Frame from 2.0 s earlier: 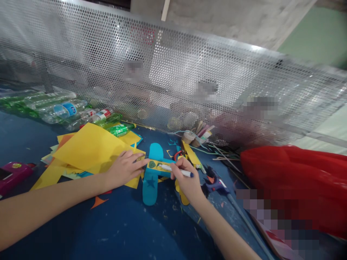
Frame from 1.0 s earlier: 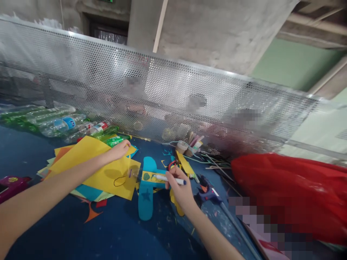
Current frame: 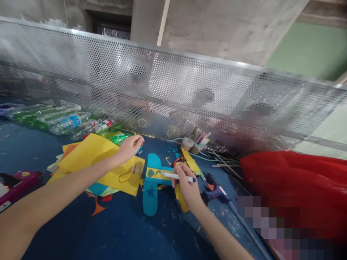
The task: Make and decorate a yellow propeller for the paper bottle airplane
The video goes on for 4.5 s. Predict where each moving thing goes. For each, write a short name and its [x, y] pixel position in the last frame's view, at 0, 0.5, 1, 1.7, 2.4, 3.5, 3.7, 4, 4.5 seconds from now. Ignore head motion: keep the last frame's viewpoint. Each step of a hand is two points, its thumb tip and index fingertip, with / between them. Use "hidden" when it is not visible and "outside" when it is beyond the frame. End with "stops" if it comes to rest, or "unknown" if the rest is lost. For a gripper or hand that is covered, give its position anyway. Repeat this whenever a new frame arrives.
left hand: [143, 140]/[144, 146] [152, 184]/[150, 169] [150, 180]/[151, 169] stops
right hand: [175, 165]/[176, 174] [169, 170]/[176, 179] stops

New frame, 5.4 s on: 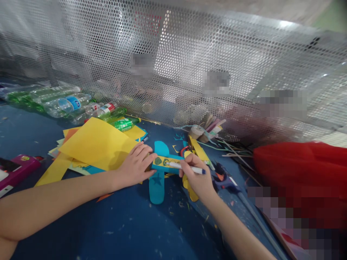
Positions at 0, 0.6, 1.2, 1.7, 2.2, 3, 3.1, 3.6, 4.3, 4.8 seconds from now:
white marker with blue end: [187, 168] [187, 168] [186, 168] [187, 167] [190, 168] [189, 178] [189, 177] [190, 172] stops
right hand: [180, 160]/[186, 168] [179, 160]/[186, 168] [180, 159]/[186, 168] [181, 159]/[187, 168] [186, 158]/[188, 167] [184, 170]/[185, 174] [183, 169]/[184, 174] [184, 162]/[188, 174] [180, 163]/[184, 174] [181, 162]/[185, 174]

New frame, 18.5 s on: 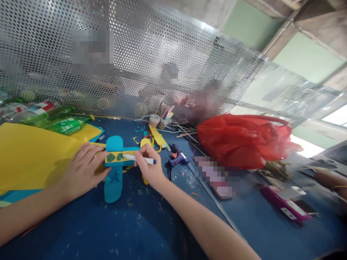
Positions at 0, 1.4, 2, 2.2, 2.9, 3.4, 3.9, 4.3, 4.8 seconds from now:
white marker with blue end: [140, 159] [142, 164] [143, 163] [142, 163] [144, 162] [143, 162] [143, 163] [144, 161] [155, 151]
right hand: [136, 152]/[140, 158] [136, 156]/[142, 165] [136, 155]/[142, 166] [135, 156]/[141, 166] [137, 155]/[142, 166] [136, 155]/[142, 166] [135, 155]/[141, 165] [138, 153]/[144, 164] [149, 141]/[153, 149]

